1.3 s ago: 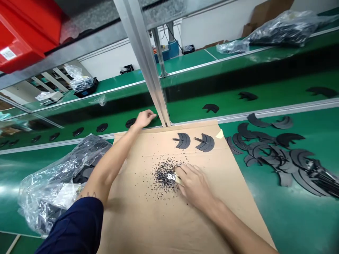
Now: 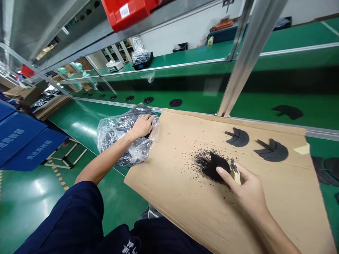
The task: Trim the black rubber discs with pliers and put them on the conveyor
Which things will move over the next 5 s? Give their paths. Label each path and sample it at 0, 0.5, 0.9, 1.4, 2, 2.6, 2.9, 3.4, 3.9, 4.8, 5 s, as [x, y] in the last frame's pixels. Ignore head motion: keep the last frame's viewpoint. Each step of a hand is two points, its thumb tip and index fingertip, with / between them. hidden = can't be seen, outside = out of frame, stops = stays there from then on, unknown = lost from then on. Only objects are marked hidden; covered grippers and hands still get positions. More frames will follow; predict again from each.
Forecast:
cream-handled cutting pliers: [236, 173] [238, 172] [235, 171] [230, 173] [229, 175] [228, 180] [226, 183] [223, 184] [224, 181] [217, 180] [217, 180]
black crescent piece with stem: [218, 167] [223, 164] [217, 164] [215, 163] [213, 161] [211, 165] [208, 166] [204, 166] [203, 164] [202, 167] [203, 168]
round black rubber disc: hidden [147, 120] [196, 159] [201, 163] [201, 164] [200, 168] [199, 170] [198, 171] [196, 168] [195, 172] [195, 173]
left hand: [152, 124]/[153, 120] [149, 120]/[149, 117] [200, 161]/[199, 151] [204, 164]/[206, 156] [205, 165]/[206, 158] [205, 174]/[209, 164] [204, 172]/[208, 165] [203, 173]/[210, 167] [205, 176]/[210, 165] [202, 177]/[210, 168] [201, 177]/[210, 169]
right hand: [217, 163]/[236, 178] [220, 162]/[238, 178] [216, 165]/[225, 175] [212, 167]/[218, 174] [210, 167]/[215, 173] [212, 172]/[211, 172] [211, 175]/[211, 172] [209, 178]/[209, 174] [208, 175]/[209, 174] [213, 174]/[209, 169] [215, 174]/[209, 169]

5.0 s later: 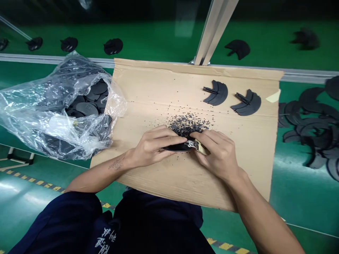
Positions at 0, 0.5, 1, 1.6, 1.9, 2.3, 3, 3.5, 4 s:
cream-handled cutting pliers: [197, 146] [197, 147] [197, 140] [210, 138] [207, 146] [211, 138] [196, 143] stops
black crescent piece with stem: [180, 146] [180, 147] [176, 141] [174, 133] [181, 140] [180, 136] [179, 146] [180, 149] [179, 149]
round black rubber disc: [173, 147] [174, 147] [170, 142] [166, 132] [172, 138] [173, 135] [173, 143] [173, 146] [173, 147]
left hand: [180, 150]/[189, 139] [182, 151]/[190, 142] [178, 143]/[185, 135] [176, 135]/[174, 125] [180, 142]/[181, 134] [172, 135]/[182, 128] [173, 139]/[184, 137] [175, 142]/[184, 140] [174, 143]/[184, 140]
right hand: [194, 140]/[188, 135] [195, 138]/[192, 140] [203, 135]/[197, 130] [191, 142]/[204, 122] [191, 143]/[194, 134] [201, 138]/[204, 115] [195, 141]/[193, 132] [198, 140]/[193, 131] [195, 144]/[191, 139]

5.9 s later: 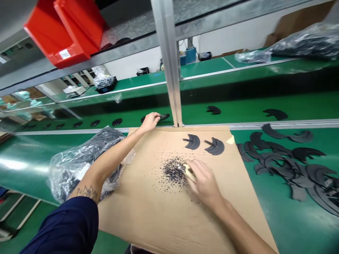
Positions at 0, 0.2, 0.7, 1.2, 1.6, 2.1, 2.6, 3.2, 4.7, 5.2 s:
cream-handled cutting pliers: [187, 170] [188, 170] [185, 168] [187, 164] [187, 165] [184, 168] [183, 170] [184, 169] [182, 175] [180, 182]
black crescent piece with stem: [163, 117] [160, 135] [174, 169] [176, 167] [175, 170] [174, 171] [173, 172] [172, 174] [169, 173] [166, 178]
round black rubber disc: hidden hidden hidden [110, 149] [158, 166] [163, 170] [162, 172] [161, 174] [161, 173] [159, 176]
left hand: [161, 117]/[162, 117] [154, 135]/[158, 135] [119, 157]/[123, 158] [111, 148]/[107, 149] [156, 162]/[155, 159] [164, 172]/[164, 159] [164, 174]/[162, 163] [162, 171]/[162, 165] [161, 174]/[160, 171] [164, 179]/[166, 169]
right hand: [187, 170]/[181, 161] [181, 168]/[180, 154] [171, 168]/[178, 166] [173, 164]/[184, 168] [175, 166]/[185, 170] [172, 168]/[181, 172] [171, 169]/[179, 172] [172, 170]/[180, 172] [172, 174]/[172, 169] [172, 179]/[170, 179]

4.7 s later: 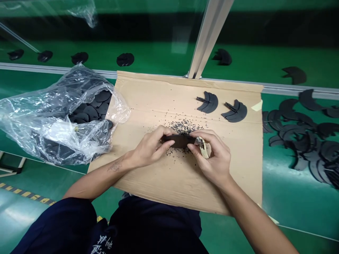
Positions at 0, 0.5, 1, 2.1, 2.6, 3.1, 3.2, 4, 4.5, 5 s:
cream-handled cutting pliers: [203, 147] [199, 154] [197, 156] [198, 152] [196, 152] [197, 157] stops
black crescent piece with stem: [183, 141] [179, 146] [177, 150] [175, 148] [175, 151] [176, 151] [177, 149] [175, 157] [172, 165] [174, 163]
round black rubber disc: [174, 140] [171, 145] [170, 150] [167, 147] [168, 150] [171, 150] [172, 149] [169, 157] [167, 166] [169, 164]
left hand: [173, 142]/[171, 138] [178, 149]/[181, 138] [175, 151]/[183, 142] [180, 157]/[182, 143] [176, 154]/[182, 143] [178, 154]/[182, 144] [179, 154]/[183, 143] [175, 157]/[178, 154] [178, 163]/[180, 163] [179, 160]/[180, 157]
right hand: [188, 144]/[190, 137] [187, 149]/[186, 149] [184, 153]/[184, 152] [182, 151]/[184, 151] [181, 150]/[182, 151] [183, 152]/[183, 153] [184, 151]/[184, 152] [185, 155]/[183, 154] [178, 162]/[182, 157] [180, 161]/[183, 157]

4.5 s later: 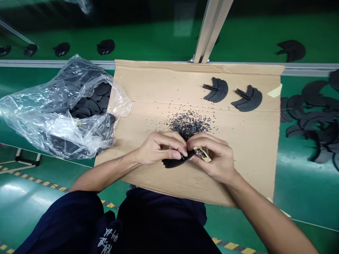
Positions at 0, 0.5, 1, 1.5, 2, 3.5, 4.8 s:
cream-handled cutting pliers: [202, 153] [205, 153] [210, 146] [206, 148] [199, 143] [196, 151] [197, 148]
black crescent piece with stem: [178, 159] [180, 158] [185, 141] [181, 140] [181, 143] [180, 140] [182, 153]
round black rubber disc: [172, 160] [175, 158] [178, 141] [174, 138] [174, 142] [174, 138] [176, 150]
left hand: [184, 157]/[186, 157] [185, 154]/[186, 151] [185, 148]/[193, 134] [182, 143]/[185, 133] [180, 146]/[189, 134] [177, 140]/[184, 135] [180, 150]/[189, 144]
right hand: [184, 157]/[188, 152] [186, 156]/[190, 151] [192, 140]/[199, 142] [189, 145]/[194, 144] [194, 140]/[193, 137] [191, 145]/[189, 146] [196, 138]/[194, 138]

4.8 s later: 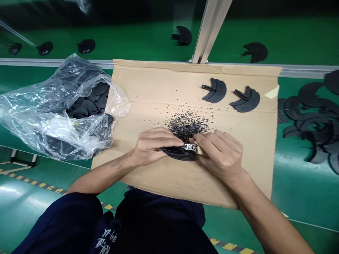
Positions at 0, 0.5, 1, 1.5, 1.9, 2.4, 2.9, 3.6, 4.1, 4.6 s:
cream-handled cutting pliers: [195, 148] [197, 141] [199, 138] [204, 136] [213, 139] [203, 146] [214, 139] [208, 149] [192, 147] [218, 136]
black crescent piece with stem: [181, 153] [177, 147] [137, 51] [126, 45] stops
round black rubber disc: [174, 150] [171, 147] [133, 45] [119, 42] stops
black crescent piece with stem: [183, 35] [183, 35] [183, 35] [184, 32] [183, 33] [180, 144] [190, 138] [187, 137] [183, 128] [187, 125]
round black rubber disc: hidden hidden hidden hidden hidden hidden hidden [110, 97] [161, 114] [172, 126]
left hand: [178, 151]/[187, 144] [179, 151]/[187, 143] [140, 50]/[143, 47] [169, 43]/[177, 29] [178, 37]/[178, 40] [150, 115]/[151, 117] [100, 89]/[101, 86] [104, 99]/[107, 83] [163, 112]/[166, 112] [175, 127]/[178, 123]
right hand: [194, 139]/[193, 139] [200, 135]/[196, 136] [204, 135]/[202, 135] [207, 138]/[204, 128] [215, 136]/[206, 127] [183, 142]/[189, 143] [192, 136]/[206, 142] [197, 139]/[192, 139] [198, 133]/[186, 136] [197, 129]/[196, 123]

